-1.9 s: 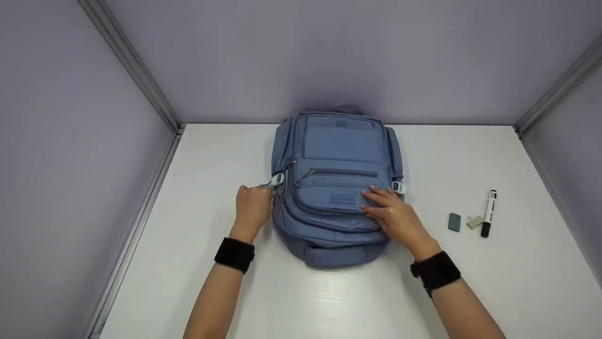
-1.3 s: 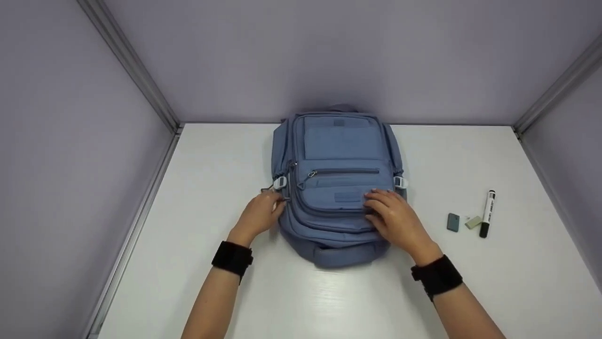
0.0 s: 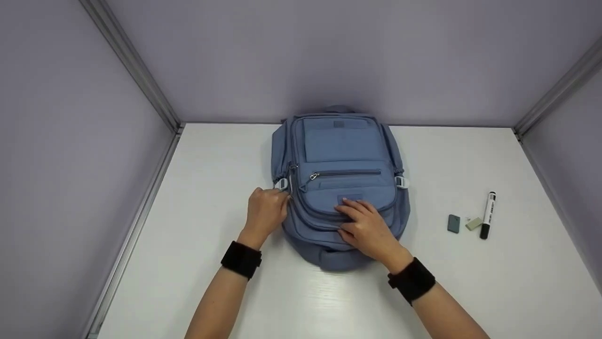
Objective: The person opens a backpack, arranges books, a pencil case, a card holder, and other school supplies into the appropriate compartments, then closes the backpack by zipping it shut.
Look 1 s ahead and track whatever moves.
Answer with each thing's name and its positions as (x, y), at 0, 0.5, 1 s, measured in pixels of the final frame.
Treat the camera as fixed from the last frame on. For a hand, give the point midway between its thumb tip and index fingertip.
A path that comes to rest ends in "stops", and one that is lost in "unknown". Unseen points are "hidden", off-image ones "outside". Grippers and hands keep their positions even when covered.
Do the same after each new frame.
left hand: (287, 196) (282, 181) (284, 172)

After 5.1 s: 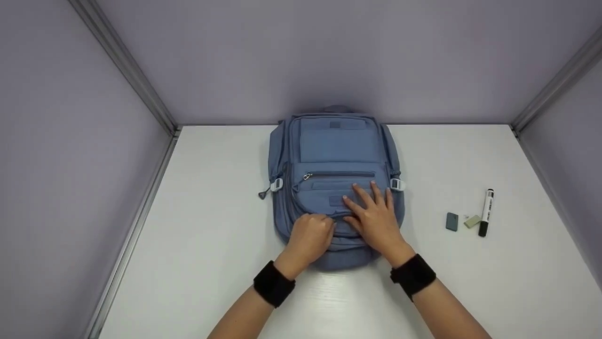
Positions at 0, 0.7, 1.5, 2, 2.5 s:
left hand: (333, 223) (331, 228) (321, 210) unknown
right hand: (343, 207) (330, 222) (349, 220) (377, 215) (399, 203)

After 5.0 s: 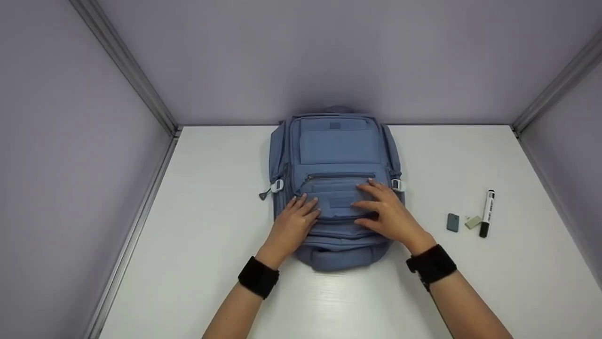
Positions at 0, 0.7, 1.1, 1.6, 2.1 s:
left hand: (319, 214) (320, 213) (319, 210) (319, 201) (317, 181)
right hand: (355, 212) (358, 214) (360, 211) (362, 197) (367, 188)

